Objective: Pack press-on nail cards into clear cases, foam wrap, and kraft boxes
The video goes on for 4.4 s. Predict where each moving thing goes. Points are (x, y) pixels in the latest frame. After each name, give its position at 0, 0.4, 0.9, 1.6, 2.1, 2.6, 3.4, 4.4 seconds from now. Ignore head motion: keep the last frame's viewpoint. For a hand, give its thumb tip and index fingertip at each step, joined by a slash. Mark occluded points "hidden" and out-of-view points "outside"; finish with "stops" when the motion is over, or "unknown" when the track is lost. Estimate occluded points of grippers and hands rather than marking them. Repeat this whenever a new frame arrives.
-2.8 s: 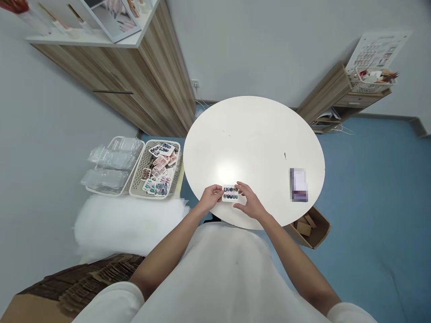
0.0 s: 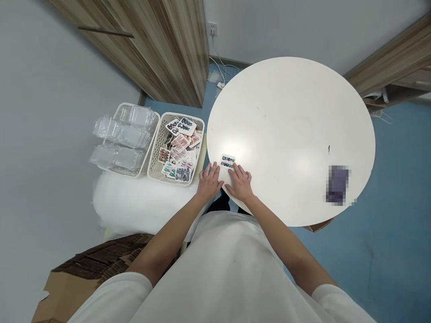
clear hinged plastic case: hidden hidden hidden hidden (110, 166) (102, 158) (157, 201) (286, 207)
left hand: (224, 182)/(221, 167) (229, 199)/(224, 185) (228, 229)/(223, 215) (157, 221)/(136, 207) (109, 179)/(100, 172) (111, 171)/(103, 165) (151, 218)/(156, 212) (281, 207)/(273, 200)
right hand: (227, 186)/(229, 172) (240, 201)/(238, 186) (244, 219)/(236, 216) (163, 222)/(154, 215) (122, 167)/(113, 161) (114, 165)/(108, 157) (167, 200)/(167, 188) (299, 211)/(291, 196)

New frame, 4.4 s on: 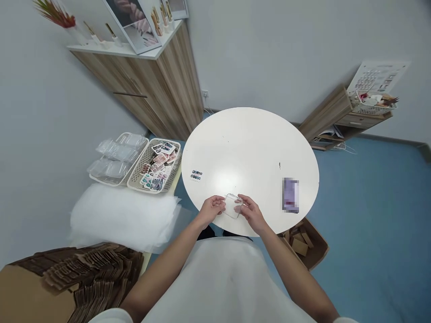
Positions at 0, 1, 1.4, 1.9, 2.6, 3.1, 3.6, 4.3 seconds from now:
left hand: (227, 205)/(225, 202) (228, 203)/(228, 201) (225, 215)/(231, 188) (225, 212)/(231, 190) (229, 211)/(231, 188) (230, 212)/(232, 192) (227, 211)/(230, 192) (226, 212)/(226, 205)
right hand: (241, 207)/(239, 197) (237, 208)/(243, 195) (239, 208)/(246, 197) (235, 217)/(239, 198) (239, 214)/(241, 200) (240, 214)/(242, 203) (237, 214)/(241, 204) (248, 189)/(243, 194)

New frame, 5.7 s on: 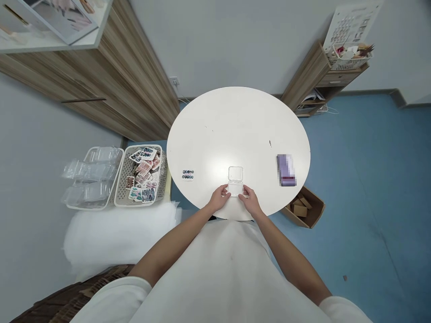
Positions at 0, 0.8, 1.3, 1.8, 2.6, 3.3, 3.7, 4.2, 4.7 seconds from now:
white card of dark press-on nails: (188, 175) (188, 175) (188, 175) (188, 175) (189, 175) (211, 179) (235, 184) (237, 180) (237, 179)
clear hinged plastic case: (235, 185) (236, 178) stops
left hand: (230, 194)/(228, 186) (230, 187)/(230, 182) (231, 185)/(232, 181) (200, 187)/(200, 180) (186, 182)/(186, 169) (206, 186)/(208, 172) (229, 191)/(232, 177) (231, 187)/(234, 174) (231, 187)/(234, 173)
right hand: (240, 195)/(243, 186) (241, 190)/(240, 183) (242, 189)/(240, 182) (230, 189)/(229, 178) (196, 180)/(196, 169) (217, 187)/(218, 171) (240, 192)/(240, 178) (242, 188)/(241, 174) (242, 187)/(240, 174)

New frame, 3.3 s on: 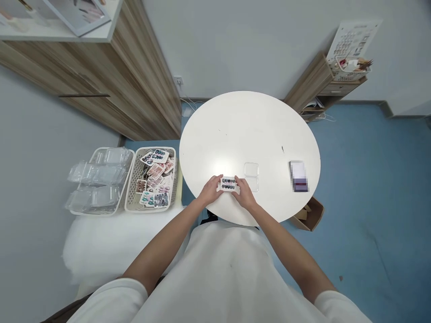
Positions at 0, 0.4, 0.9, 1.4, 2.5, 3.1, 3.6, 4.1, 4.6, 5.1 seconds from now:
white card of dark press-on nails: (228, 184) (251, 189) (250, 185) (251, 184) (250, 196) (255, 200) (256, 199) (256, 196) (259, 195) (263, 194)
clear hinged plastic case: (251, 180) (251, 180) (251, 180) (251, 180) (251, 192) (255, 196) (256, 196) (256, 195) (259, 195) (264, 194)
left hand: (222, 191)/(224, 176) (245, 196)/(247, 182) (245, 192)/(247, 179) (245, 192)/(248, 178) (244, 191)/(242, 189) (249, 197)/(246, 193) (248, 196)/(245, 191) (247, 194)/(245, 190) (248, 191)/(249, 189) (262, 200)/(260, 202)
right hand: (233, 192)/(234, 176) (255, 197)/(255, 183) (255, 192)/(254, 179) (256, 192)/(254, 179) (259, 199)/(256, 187) (269, 186)/(259, 183) (268, 187)/(262, 183) (272, 194)/(265, 186) (269, 200)/(264, 190) (272, 199)/(268, 189)

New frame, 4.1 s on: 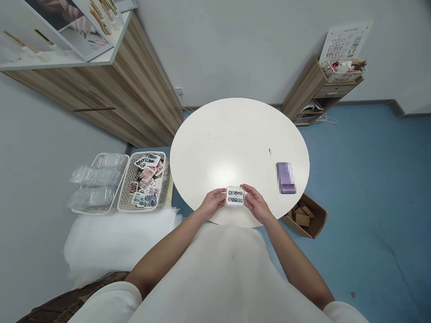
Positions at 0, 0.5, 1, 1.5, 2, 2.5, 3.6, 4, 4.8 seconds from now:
white card of dark press-on nails: (235, 196) (239, 195) (243, 195) (233, 190) (198, 185) (187, 178) stops
clear hinged plastic case: (235, 196) (239, 195) (244, 194) (233, 189) (197, 184) (186, 177) stops
left hand: (227, 194)/(227, 191) (228, 191)/(231, 190) (241, 200)/(241, 203) (225, 196)/(224, 189) (193, 191)/(191, 185) (183, 182)/(181, 178) (187, 195)/(179, 188) (192, 223)/(188, 217) (146, 255)/(141, 250)
right hand: (248, 194)/(244, 187) (247, 201)/(246, 191) (251, 199)/(250, 190) (240, 193)/(240, 186) (201, 191)/(206, 181) (190, 183)/(194, 175) (198, 191)/(204, 181) (213, 209)/(213, 199) (154, 249)/(152, 241)

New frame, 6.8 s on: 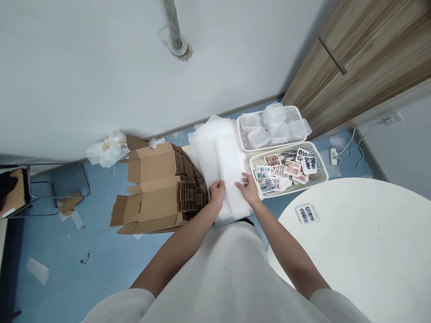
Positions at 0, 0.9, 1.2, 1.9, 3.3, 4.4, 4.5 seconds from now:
white card of dark press-on nails: (307, 214) (307, 214) (307, 214) (307, 214) (307, 214) (315, 266) (314, 285)
clear hinged plastic case: (307, 214) (307, 214) (307, 214) (307, 214) (307, 214) (315, 266) (314, 285)
white foam wrap sheet: (231, 175) (227, 180) (247, 186) (319, 282) (326, 277) (336, 287) (336, 287)
left hand: (222, 182)/(225, 183) (230, 205)/(227, 195) (239, 209)/(232, 195) (287, 264)/(293, 249) (300, 275)/(312, 263) (302, 265)/(310, 255) (302, 282)/(311, 273)
right hand: (237, 183)/(242, 174) (248, 186)/(247, 180) (271, 215)/(264, 203) outside (308, 300)/(321, 296) (302, 282)/(315, 275) (303, 302)/(315, 295)

